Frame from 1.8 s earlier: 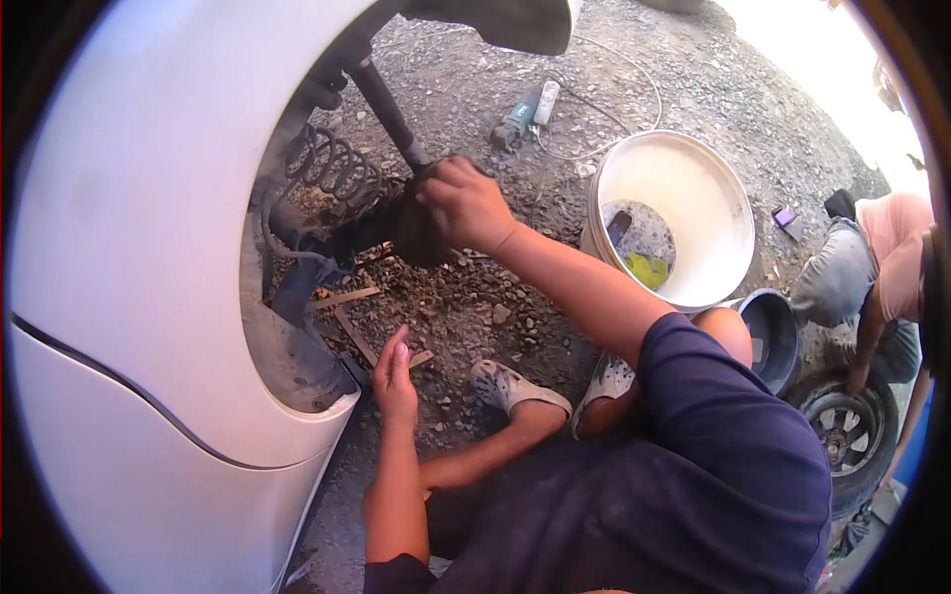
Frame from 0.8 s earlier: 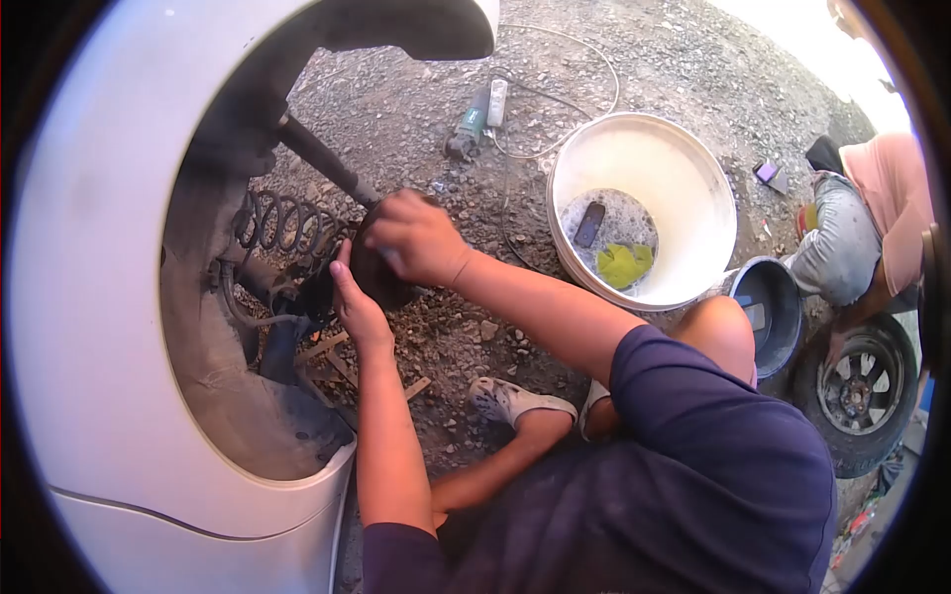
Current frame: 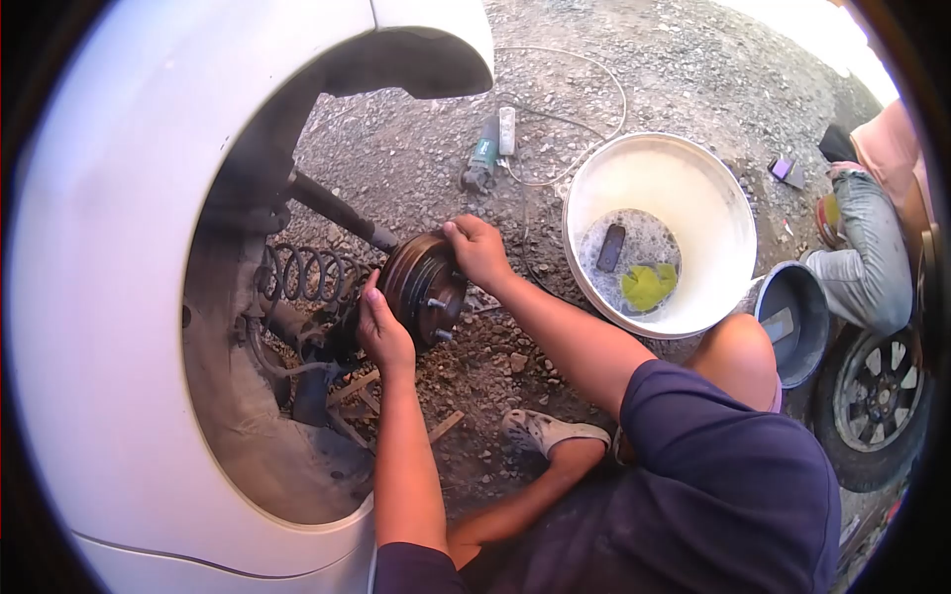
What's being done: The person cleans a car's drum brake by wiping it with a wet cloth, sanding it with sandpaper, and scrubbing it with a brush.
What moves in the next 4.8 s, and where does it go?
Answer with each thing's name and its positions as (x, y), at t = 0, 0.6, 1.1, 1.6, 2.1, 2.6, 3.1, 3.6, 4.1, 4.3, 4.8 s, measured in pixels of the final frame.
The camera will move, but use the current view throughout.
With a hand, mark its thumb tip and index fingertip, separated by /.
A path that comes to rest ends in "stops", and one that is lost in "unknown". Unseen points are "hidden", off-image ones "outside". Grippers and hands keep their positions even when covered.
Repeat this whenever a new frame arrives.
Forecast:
dark folded sandpaper: (447, 232) (403, 280) (443, 233) (461, 242) (451, 230) (399, 354) (434, 232) (465, 324) (426, 373) (436, 398) hidden
left hand: (368, 288)/(376, 270) (371, 289)/(380, 271) (370, 287)/(377, 269) (369, 285)/(376, 268) (370, 288)/(373, 271) (411, 424)/(415, 402) (438, 482)/(438, 467) (447, 471)/(448, 456) (455, 480)/(455, 465) (454, 467)/(452, 450) (478, 447)/(477, 431)
right hand: (437, 236)/(439, 240) (409, 269)/(410, 265) (443, 233)/(449, 242) (456, 228)/(453, 241) (455, 235)/(447, 246) (427, 382)/(412, 375) (434, 237)/(429, 240) (460, 296)/(445, 295) (430, 347)/(414, 353) (434, 362)/(419, 371) (628, 230)/(627, 234)

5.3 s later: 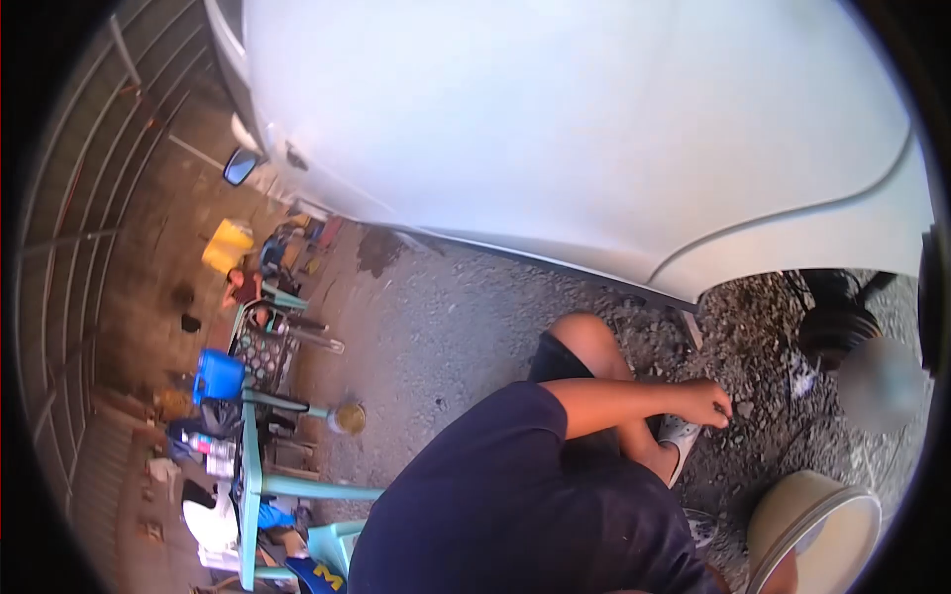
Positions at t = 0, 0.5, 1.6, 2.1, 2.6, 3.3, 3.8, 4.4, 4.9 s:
dark folded sandpaper: hidden hidden (889, 385) (900, 329) (868, 338) (871, 336) (877, 372) (842, 511) (791, 483)
yellow-green cloth: hidden hidden (882, 255) (900, 264) (867, 280) (865, 267) (855, 258) (849, 326) (830, 415)
left hand: (721, 428)/(728, 418) (694, 429)/(704, 419) (916, 271)/(916, 261) unknown
right hand: (685, 328)/(679, 317) (802, 441)/(797, 429) (895, 383)/(913, 363) (905, 334)/(907, 316) (833, 341)/(848, 322) (869, 352)/(881, 340) (889, 378)/(885, 368) (873, 491)/(885, 478) (815, 451)/(845, 423)

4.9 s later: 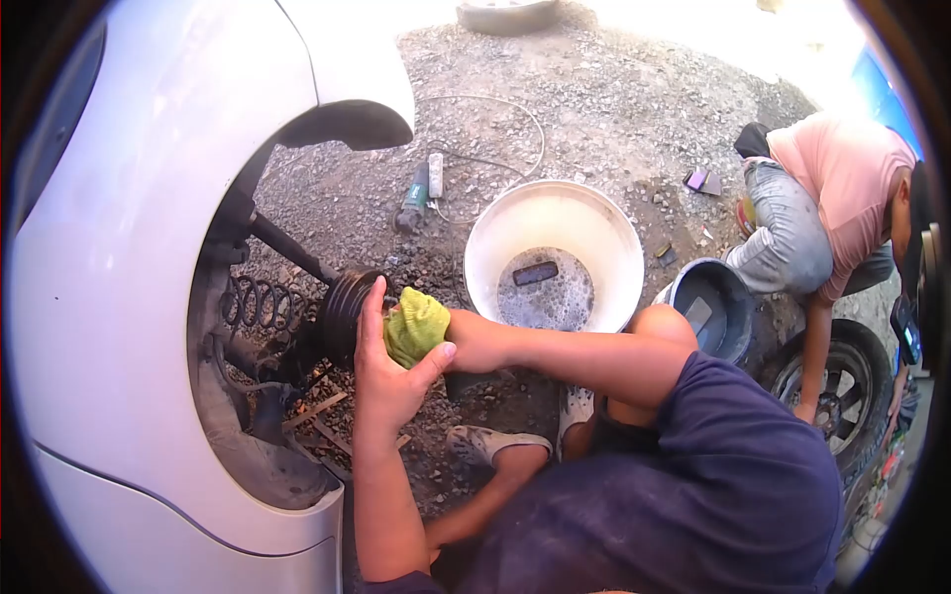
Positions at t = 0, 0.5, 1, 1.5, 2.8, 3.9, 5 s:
dark folded sandpaper: (464, 380) (451, 367) (380, 428) (356, 364) hidden (381, 383) (388, 390)
yellow-green cloth: (416, 327) (434, 304) (475, 262) (467, 258) (483, 243) (472, 236) (458, 247)
left hand: (438, 347)/(378, 283) (468, 378)/(453, 323) (362, 423)/(363, 408) (364, 376)/(366, 377) (381, 335)/(399, 343) (375, 367)/(383, 355) (371, 377)/(374, 366)
right hand: (426, 371)/(405, 330) (422, 332)/(422, 304) (467, 268)/(471, 248) (460, 268)/(463, 248) (475, 270)/(475, 243) (463, 261)/(465, 244) (457, 246)/(456, 238)

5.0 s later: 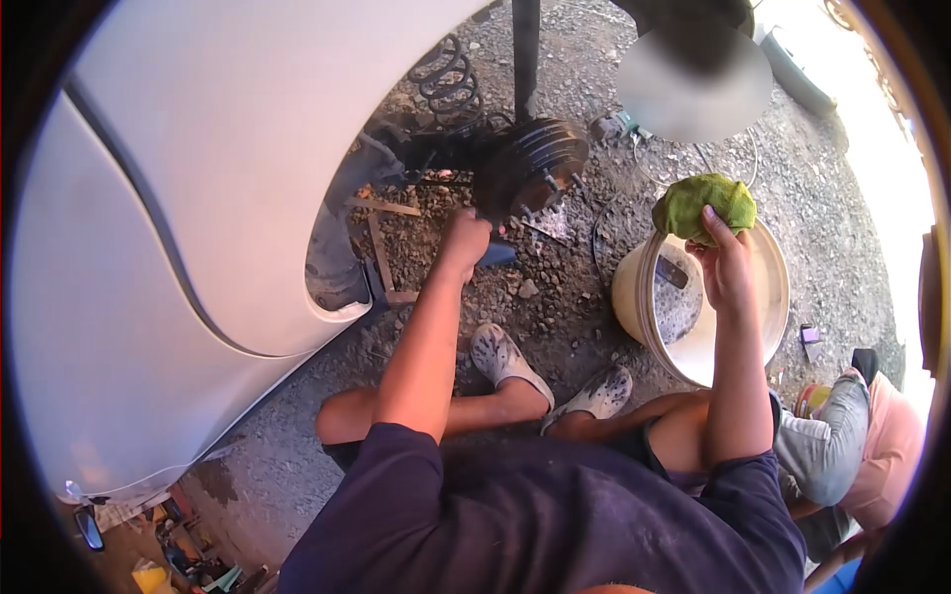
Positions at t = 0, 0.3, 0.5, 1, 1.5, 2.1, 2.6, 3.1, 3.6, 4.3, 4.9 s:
dark folded sandpaper: (495, 249) (497, 187) (449, 228) (542, 226) (508, 245) (451, 231) (525, 230) hidden hidden (497, 264) (540, 228)
yellow-green cloth: (703, 208) (706, 210) (711, 226) (714, 228) (713, 229) (716, 228) (727, 234) (733, 238) (732, 236) (718, 227) (712, 225)
left hand: (490, 224)/(503, 218) (476, 166)/(488, 163) (449, 216)/(462, 210) (533, 209)/(541, 200) (504, 219)/(514, 211) (451, 212)/(462, 200) (525, 222)/(530, 241) (541, 201)/(550, 208) (534, 210)/(536, 218) (499, 245)/(510, 242) (539, 210)/(544, 199)
right hand: (708, 207)/(703, 199) (708, 210)/(705, 200) (713, 227)/(711, 214) (721, 232)/(715, 220) (720, 231)/(713, 220) (709, 228)/(705, 216) (720, 243)/(716, 223) (726, 248)/(722, 227) (724, 245)/(721, 225) (710, 234)/(706, 219) (712, 226)/(705, 218)

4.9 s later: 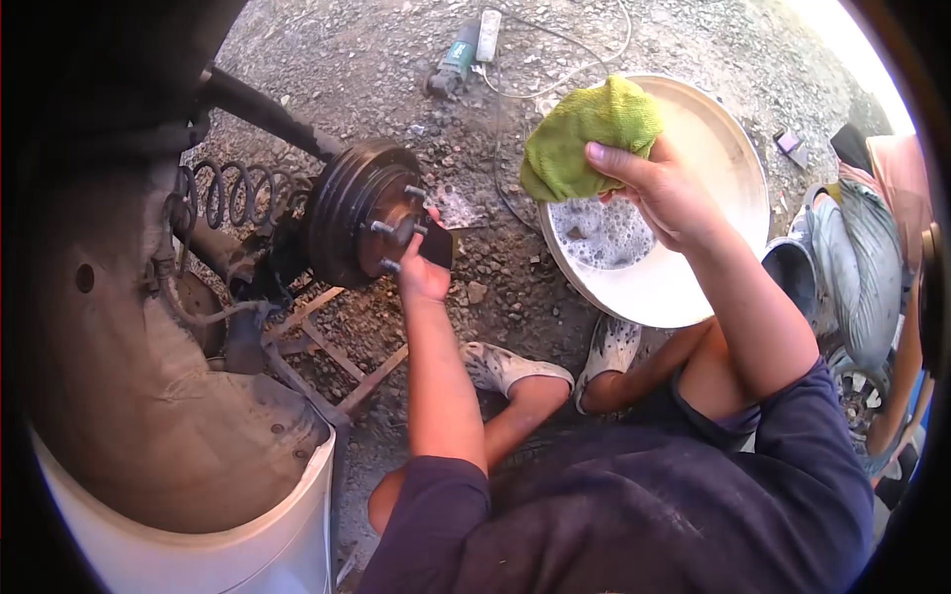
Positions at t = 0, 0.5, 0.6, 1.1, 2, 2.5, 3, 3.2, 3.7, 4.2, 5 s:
dark folded sandpaper: (434, 244) (387, 320) (374, 333) (264, 259) (387, 360) (397, 352) (449, 371) (440, 366) (354, 292) (330, 282) (363, 352)
yellow-green cloth: (590, 141) (584, 128) (582, 124) (582, 128) (630, 159) (604, 211) (621, 209) (628, 209) (341, 152) (328, 177) (646, 240)
left hand: (419, 230)/(420, 211) (366, 296)/(367, 283) (352, 306)/(356, 292) (270, 271)/(251, 242) (391, 367)/(385, 355) (402, 365)/(392, 346) (436, 364)/(439, 333) (423, 349)/(421, 317) (286, 243)/(288, 196) (316, 292)/(303, 272) (348, 340)/(348, 325)
right hand: (588, 146)/(578, 134) (583, 144)/(573, 128) (578, 146)/(569, 128) (581, 148)/(570, 128) (639, 204)/(628, 173) (613, 242)/(609, 214) (610, 242)/(605, 218) (604, 248)/(600, 238) (234, 331)/(250, 263) (275, 248)/(284, 219) (564, 299)/(558, 215)

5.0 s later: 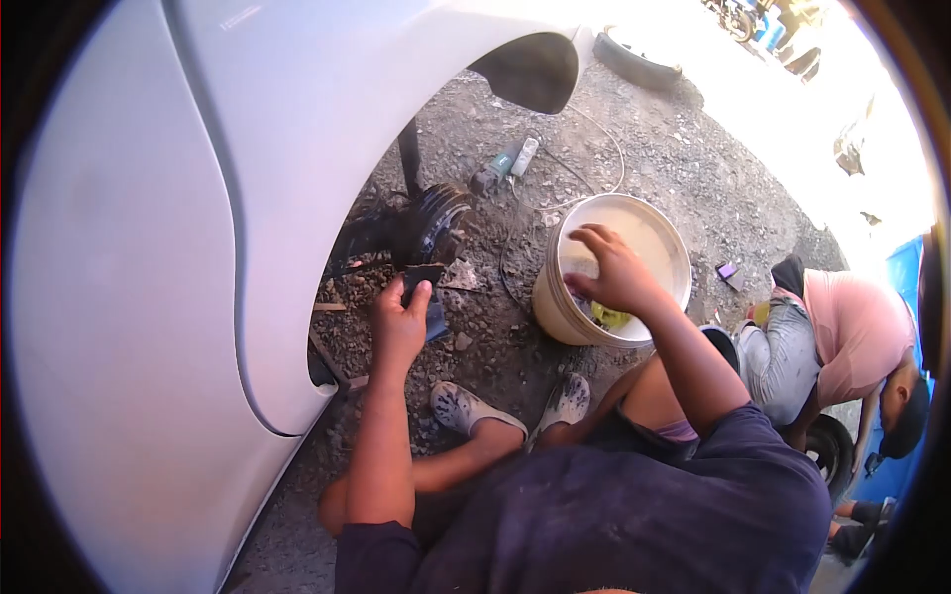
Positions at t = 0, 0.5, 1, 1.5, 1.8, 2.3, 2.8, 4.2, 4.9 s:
dark folded sandpaper: (425, 298) (474, 295) (482, 250) (457, 197) (461, 188) (429, 211) (445, 200) (459, 188) (438, 203)
left hand: (424, 283)/(421, 278) (439, 298)/(439, 285) (462, 276)/(454, 263) (447, 244)/(402, 204) (452, 239)/(410, 197) (451, 236)/(413, 199) (454, 234)/(412, 197) (455, 237)/(413, 197) (455, 242)/(417, 197)
right hand: (570, 283)/(573, 240) (483, 275)/(467, 273) (482, 248)/(483, 239) (460, 218)/(450, 201) (463, 202)/(459, 188) (438, 232)/(430, 215) (445, 212)/(448, 199) (448, 186)/(456, 187) (445, 190)/(451, 188)

